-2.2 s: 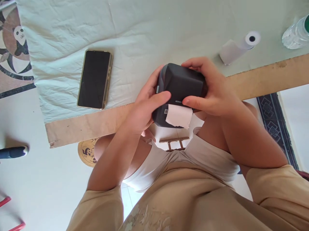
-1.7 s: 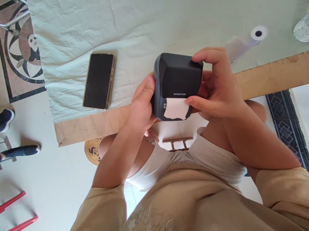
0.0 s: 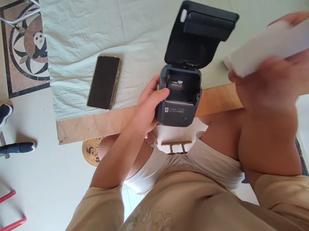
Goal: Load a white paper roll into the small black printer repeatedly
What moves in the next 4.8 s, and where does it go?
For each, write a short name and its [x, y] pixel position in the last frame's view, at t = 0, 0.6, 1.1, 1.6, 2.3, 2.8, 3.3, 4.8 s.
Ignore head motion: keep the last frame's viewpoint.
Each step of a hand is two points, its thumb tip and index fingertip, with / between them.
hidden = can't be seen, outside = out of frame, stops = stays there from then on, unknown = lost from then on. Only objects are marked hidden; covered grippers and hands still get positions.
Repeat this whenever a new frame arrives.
white paper roll with wide black core: [263, 48] [212, 69] stops
white paper roll with narrow core: [248, 55] [248, 55] [292, 28] [191, 88] [178, 103] [178, 113] [179, 117] [184, 101]
left hand: [171, 79]/[173, 78] [167, 80]/[171, 79] [170, 80]/[170, 80] [175, 83]/[172, 82] [183, 94]/[174, 82] [186, 101]/[171, 77] [179, 86]/[171, 74] [171, 75]/[177, 78]
right hand: [201, 89]/[208, 67] [255, 52]/[294, 6] [296, 33]/outside [182, 95]/[183, 84] [181, 126]/[181, 116] [186, 101]/[189, 85] unknown

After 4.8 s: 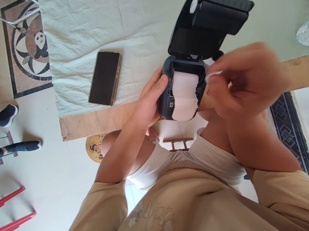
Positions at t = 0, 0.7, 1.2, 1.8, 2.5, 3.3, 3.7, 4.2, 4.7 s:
small black printer: [183, 87] [187, 91] [178, 84] [180, 86] [180, 86] [179, 86] [180, 90] [182, 87] [188, 90]
white paper roll with wide black core: [215, 59] [215, 59] [215, 59] [215, 59] [228, 51] [227, 63] [199, 82] [182, 95] [187, 111]
white paper roll with narrow core: [185, 90] hidden [246, 49] [255, 35] stops
left hand: [171, 67]/[178, 70] [184, 63]/[181, 67] [159, 58]/[170, 65] [159, 63]/[169, 65] [160, 64]/[168, 67] [165, 64]/[170, 67] [170, 62]/[173, 65] [186, 84]/[172, 65] [190, 98]/[172, 62]
right hand: [208, 78]/[201, 73] [214, 95]/[212, 63] unknown

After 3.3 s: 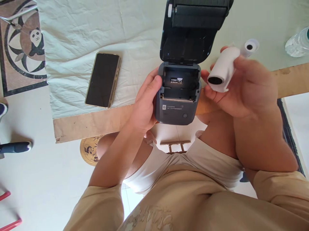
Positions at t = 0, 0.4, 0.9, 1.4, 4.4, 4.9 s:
small black printer: [178, 90] [179, 94] [180, 91] [186, 94] [180, 90] [180, 91]
white paper roll with wide black core: [223, 69] [197, 87] [180, 100] [185, 115] [214, 68] [214, 68]
white paper roll with narrow core: [248, 48] [248, 48] [248, 48] [248, 48] [248, 48] [260, 42]
left hand: [165, 69]/[170, 71] [170, 67]/[172, 70] [185, 89]/[171, 69] [188, 103]/[171, 67] [176, 76]/[167, 68] [175, 75]/[167, 66]
right hand: [228, 61]/[213, 54] [191, 101]/[196, 67] [187, 124]/[188, 115] unknown

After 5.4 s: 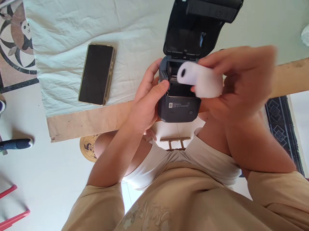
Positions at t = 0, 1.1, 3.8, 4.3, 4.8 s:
small black printer: [180, 88] [185, 88] [187, 85] [185, 88] [184, 85]
white paper roll with narrow core: [198, 77] [188, 96] [187, 92] [192, 98] [293, 84]
left hand: [173, 67]/[166, 61] [185, 102]/[165, 59] [168, 82]/[175, 61] [177, 84]/[183, 61] [177, 81]/[176, 58]
right hand: [189, 86]/[199, 77] [193, 117]/[188, 90] unknown

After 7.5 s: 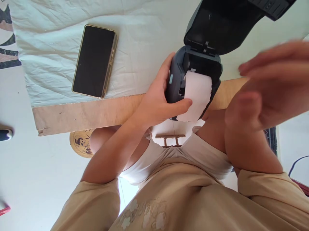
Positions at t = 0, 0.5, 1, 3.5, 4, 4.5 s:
white paper roll with wide black core: [197, 93] [197, 110] [196, 112] [227, 61] stops
white paper roll with narrow core: hidden [278, 52] [278, 52] [278, 52] [275, 53] [297, 60]
left hand: [194, 95]/[178, 53] [206, 90]/[180, 51] [207, 69]/[188, 60] [179, 64]/[172, 42] [179, 68]/[175, 38] [180, 65]/[174, 39]
right hand: [209, 93]/[211, 65] [219, 89]/[207, 53] [200, 95]/[197, 56] [204, 80]/[217, 53] [243, 72]/[290, 37] [303, 56]/[293, 42]

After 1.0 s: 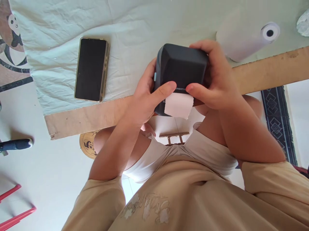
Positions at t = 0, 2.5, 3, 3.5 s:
small black printer: [181, 78] [175, 74] stops
white paper roll with wide black core: [179, 105] [210, 53] [207, 54] [207, 54]
white paper roll with narrow core: [258, 39] [258, 39] [265, 38] [293, 42]
left hand: [182, 64]/[173, 57] [160, 63]/[155, 42] [161, 67]/[157, 38] [160, 64]/[156, 40]
right hand: [183, 89]/[182, 52] [195, 74]/[205, 46] [235, 61]/[279, 19] [298, 37]/[287, 23]

